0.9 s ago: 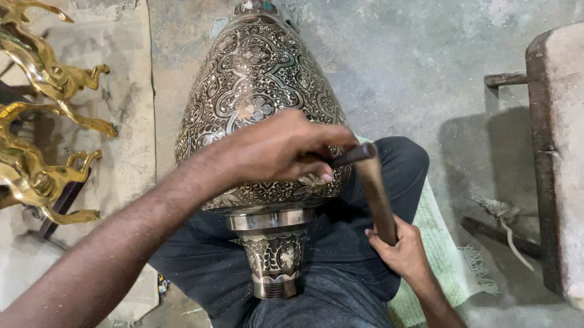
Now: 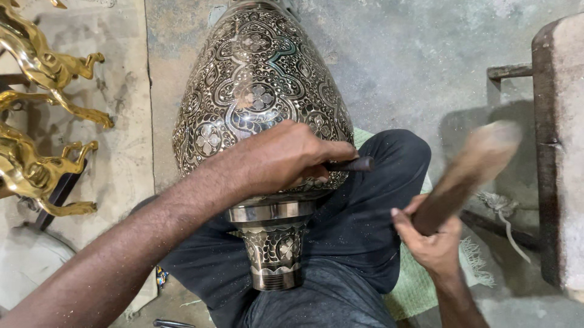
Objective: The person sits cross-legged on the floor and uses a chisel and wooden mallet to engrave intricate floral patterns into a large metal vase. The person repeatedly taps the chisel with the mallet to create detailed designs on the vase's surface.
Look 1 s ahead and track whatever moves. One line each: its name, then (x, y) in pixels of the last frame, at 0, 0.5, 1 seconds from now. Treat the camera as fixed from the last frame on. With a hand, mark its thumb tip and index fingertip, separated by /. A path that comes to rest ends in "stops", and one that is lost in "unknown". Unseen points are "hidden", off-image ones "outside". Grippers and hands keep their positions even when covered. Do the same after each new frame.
dark metal chisel: (349, 165) (346, 165) (146, 116)
wooden mallet stick: (464, 180) (472, 194) (441, 187)
left hand: (324, 168)/(351, 155) (321, 166)/(353, 155) (175, 143)/(154, 105)
right hand: (395, 214)/(407, 201) (390, 218)/(399, 211) (419, 215)/(426, 212)

